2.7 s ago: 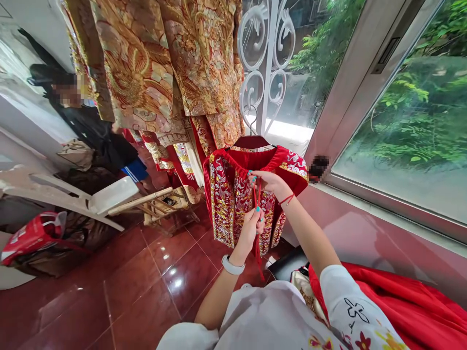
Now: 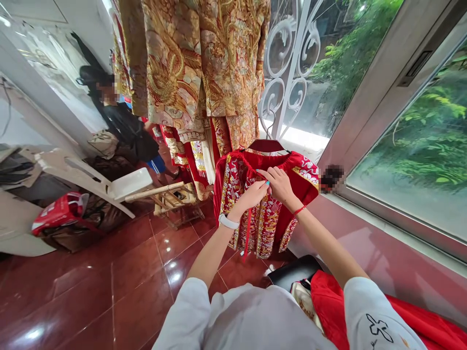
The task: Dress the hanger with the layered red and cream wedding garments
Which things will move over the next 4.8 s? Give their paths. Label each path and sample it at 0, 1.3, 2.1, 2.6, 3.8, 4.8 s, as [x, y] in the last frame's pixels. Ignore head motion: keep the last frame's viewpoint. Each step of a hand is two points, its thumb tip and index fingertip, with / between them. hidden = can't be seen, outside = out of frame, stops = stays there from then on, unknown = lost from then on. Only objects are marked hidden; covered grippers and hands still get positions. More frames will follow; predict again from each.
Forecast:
left hand: [270, 184]/[269, 194] [269, 167]/[273, 177] [203, 137]/[207, 139] [172, 158]/[164, 170] [258, 173]/[256, 168] [261, 171]/[261, 172]
right hand: [266, 179]/[258, 172] [279, 176]/[267, 177] [280, 175]/[271, 181] [287, 162]/[291, 172] [284, 172]/[277, 173] [286, 173]/[281, 170]

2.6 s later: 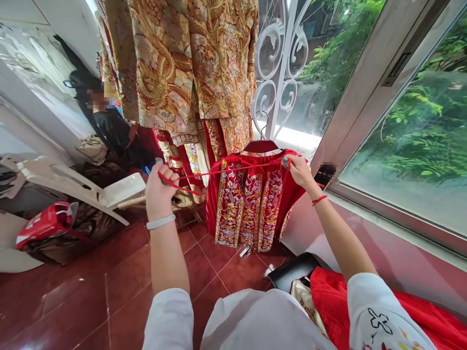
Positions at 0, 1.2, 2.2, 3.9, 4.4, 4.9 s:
left hand: [166, 162]/[158, 174] [253, 173]/[251, 168] [256, 171]/[256, 173] unknown
right hand: [281, 161]/[286, 171] [279, 171]/[272, 172] [281, 172]/[276, 169] [257, 161]/[257, 166] [259, 164]/[260, 172] [272, 161]/[267, 167]

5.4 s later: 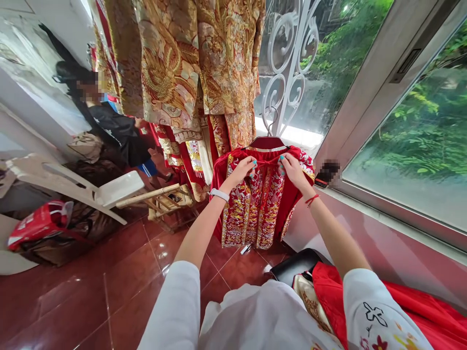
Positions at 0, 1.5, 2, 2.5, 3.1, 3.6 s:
left hand: [256, 163]/[256, 167] [223, 158]/[217, 156] [223, 151]/[222, 152] [230, 152]/[231, 149] [235, 164]/[236, 160] unknown
right hand: [281, 155]/[278, 162] [320, 160]/[307, 149] [298, 172]/[302, 152] [299, 160]/[299, 155] [302, 169]/[302, 164] [300, 177]/[300, 179]

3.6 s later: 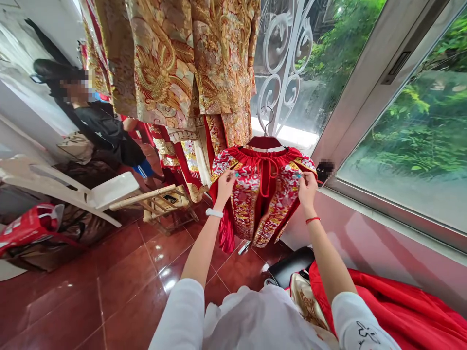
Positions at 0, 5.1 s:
red and gold embroidered jacket: [398, 311] [221, 186]
right hand: [296, 177]/[297, 179] [298, 168]/[290, 159]

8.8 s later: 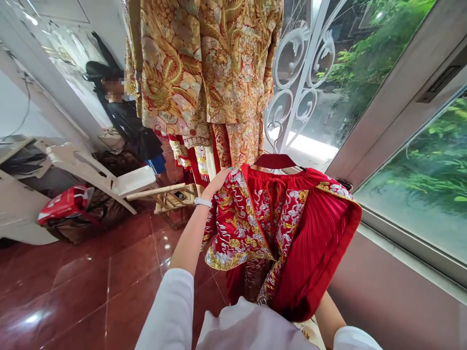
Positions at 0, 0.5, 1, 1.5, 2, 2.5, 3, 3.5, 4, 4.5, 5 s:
red and gold embroidered jacket: [237, 228] [234, 223] [236, 222] [252, 209] [247, 204] [271, 205] [263, 203] [270, 202] [260, 211] [259, 195] [262, 195]
left hand: [225, 175]/[233, 172] [222, 172]/[228, 172] [231, 166]/[218, 177] [236, 167]/[238, 169] [235, 171]/[237, 163] [229, 176]/[227, 170] [233, 177]/[231, 170] [238, 180]/[232, 167] [230, 174]/[235, 150] [255, 201]/[250, 187] [256, 213]/[253, 201]

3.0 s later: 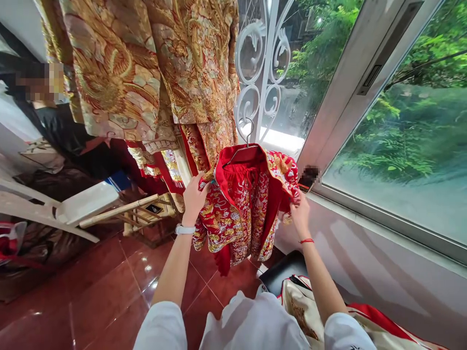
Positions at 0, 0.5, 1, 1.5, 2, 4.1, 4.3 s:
left hand: [209, 181]/[207, 174] [215, 184]/[206, 171] [206, 178]/[206, 152] [237, 201]/[229, 188] [239, 213]/[235, 202] [228, 261]/[228, 262] [231, 270]/[227, 269]
right hand: [296, 201]/[296, 190] [269, 223]/[264, 206] [277, 185]/[278, 168] [260, 203]/[269, 191] [255, 209]/[260, 210] [242, 272]/[244, 267] [238, 279]/[239, 275]

